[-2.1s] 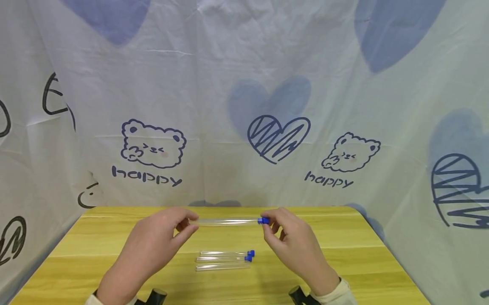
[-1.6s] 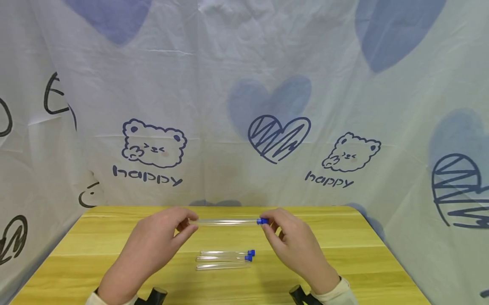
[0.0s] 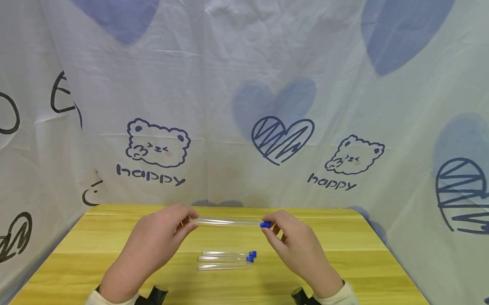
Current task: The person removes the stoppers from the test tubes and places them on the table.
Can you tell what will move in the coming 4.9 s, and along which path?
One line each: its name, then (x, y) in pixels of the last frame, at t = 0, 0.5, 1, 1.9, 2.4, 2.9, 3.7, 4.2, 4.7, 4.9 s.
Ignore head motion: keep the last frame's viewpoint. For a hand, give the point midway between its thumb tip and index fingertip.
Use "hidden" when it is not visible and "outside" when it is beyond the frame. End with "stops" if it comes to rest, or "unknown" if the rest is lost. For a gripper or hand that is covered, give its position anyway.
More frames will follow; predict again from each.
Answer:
clear test tube: (228, 222) (228, 225) (229, 229) (226, 230) (227, 243) (227, 248) (224, 241) (225, 243) stops
blue stopper: (266, 225) (266, 226) (265, 229) (279, 229) (280, 228) (278, 229) (272, 228) (265, 231) (271, 227) (271, 227)
left hand: (199, 219) (201, 222) (203, 227) (203, 232) (206, 234) (206, 240) (200, 240) stops
right hand: (259, 224) (259, 224) (259, 228) (272, 229) (273, 229) (272, 228) (266, 228) (259, 231) (264, 228) (264, 229)

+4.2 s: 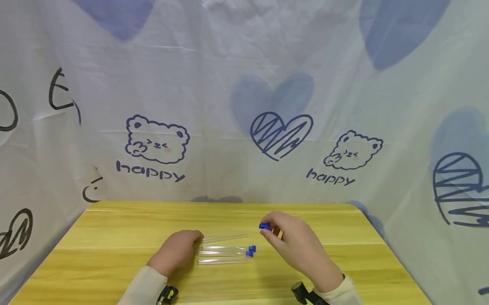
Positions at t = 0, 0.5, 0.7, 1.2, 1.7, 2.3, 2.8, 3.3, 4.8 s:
blue stopper: (264, 226) (270, 222) (269, 223) (271, 224) (272, 222) (281, 232) hidden hidden hidden
left hand: (199, 235) (201, 234) (202, 234) (199, 218) (196, 211) (200, 214) (201, 219) (199, 217) (202, 224)
right hand: (258, 227) (263, 223) (263, 224) (265, 224) (265, 220) (275, 230) (280, 240) (272, 233) (265, 225)

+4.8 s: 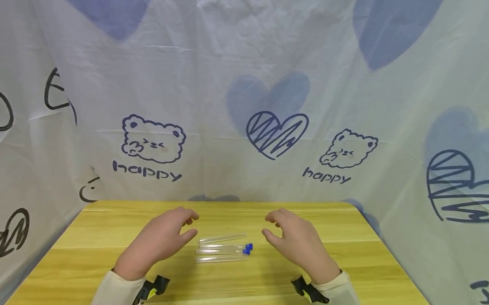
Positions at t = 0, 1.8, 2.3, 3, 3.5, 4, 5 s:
clear test tube: (223, 247) (224, 247) (226, 248) (226, 218) (225, 222) (226, 213) (231, 213)
blue stopper: (249, 247) (249, 247) (252, 247) (256, 211) (262, 218) (263, 215) (266, 211)
left hand: (199, 223) (208, 241) (212, 242) (202, 222) (206, 222) (200, 213) (204, 214)
right hand: (261, 223) (262, 221) (263, 222) (259, 211) (257, 217) (258, 213) (262, 210)

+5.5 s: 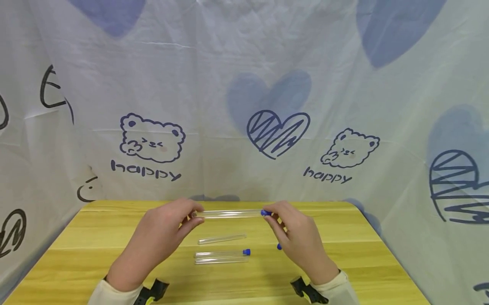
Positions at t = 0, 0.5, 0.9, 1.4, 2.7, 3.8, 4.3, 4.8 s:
blue stopper: (266, 213) (266, 212) (266, 213) (268, 211) (266, 219) (262, 228) (267, 221) (267, 221)
right hand: (262, 212) (262, 211) (262, 212) (262, 211) (261, 217) (256, 226) (260, 217) (260, 217)

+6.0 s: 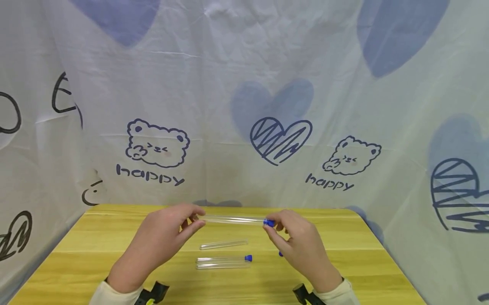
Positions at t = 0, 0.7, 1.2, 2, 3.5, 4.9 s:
clear test tube: (232, 220) (227, 235) (223, 250) (224, 254) stops
left hand: (206, 218) (210, 232) (206, 240) (204, 247) (199, 221) (197, 222)

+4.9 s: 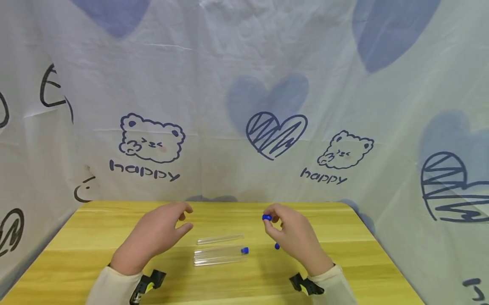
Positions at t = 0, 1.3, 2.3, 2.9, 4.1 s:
blue stopper: (267, 218) (268, 244) (269, 246) (269, 246) hidden
left hand: (193, 217) (196, 219) (185, 205) (182, 205) (186, 220)
right hand: (262, 217) (266, 241) (255, 207) (254, 211) (245, 242)

